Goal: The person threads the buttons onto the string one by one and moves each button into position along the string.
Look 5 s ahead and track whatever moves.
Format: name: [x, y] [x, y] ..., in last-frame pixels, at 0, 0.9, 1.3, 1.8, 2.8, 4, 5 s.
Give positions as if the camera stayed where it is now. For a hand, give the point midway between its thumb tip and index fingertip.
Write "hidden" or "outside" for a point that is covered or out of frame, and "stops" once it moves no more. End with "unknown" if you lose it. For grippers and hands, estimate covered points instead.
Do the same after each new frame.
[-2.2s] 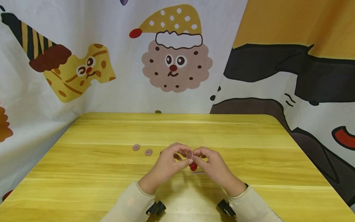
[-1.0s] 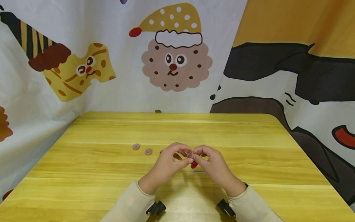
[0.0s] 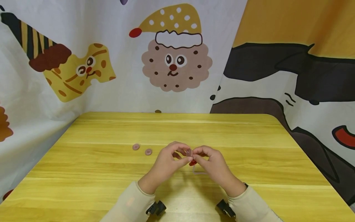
pink button: [189, 152] [189, 152] [189, 152] [190, 152] [189, 155] [189, 158] [189, 161]

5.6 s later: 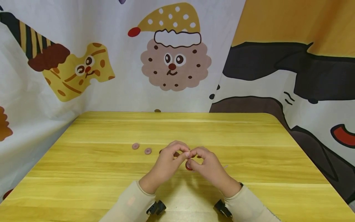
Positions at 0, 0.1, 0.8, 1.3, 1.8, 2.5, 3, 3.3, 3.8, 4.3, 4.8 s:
left hand: [191, 155] [191, 155] [188, 153] [188, 153] [186, 150] [172, 143] [159, 138] [152, 136] [144, 133] [142, 136] [142, 140]

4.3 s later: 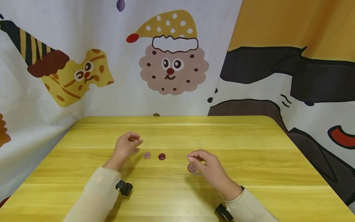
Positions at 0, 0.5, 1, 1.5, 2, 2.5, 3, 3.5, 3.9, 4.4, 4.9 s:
left hand: [141, 140] [141, 144] [142, 147] [142, 149] [139, 149] [136, 149] stops

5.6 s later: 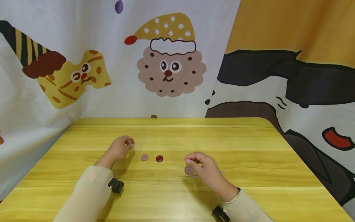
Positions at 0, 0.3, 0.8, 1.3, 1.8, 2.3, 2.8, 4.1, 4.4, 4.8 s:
pink button: [132, 144] [135, 141] [145, 138] [153, 139] [164, 143] [172, 146] [176, 149] [183, 156] stops
left hand: [134, 144] [139, 142] [147, 139] [157, 140] [168, 144] [175, 147] [179, 150] [187, 159] stops

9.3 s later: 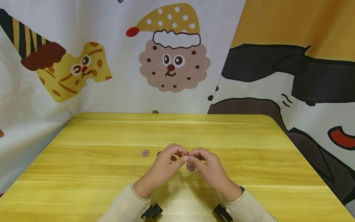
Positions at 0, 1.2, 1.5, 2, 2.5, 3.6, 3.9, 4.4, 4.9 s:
pink button: [187, 154] [186, 158] [186, 158] [187, 160] [186, 164] [187, 165] stops

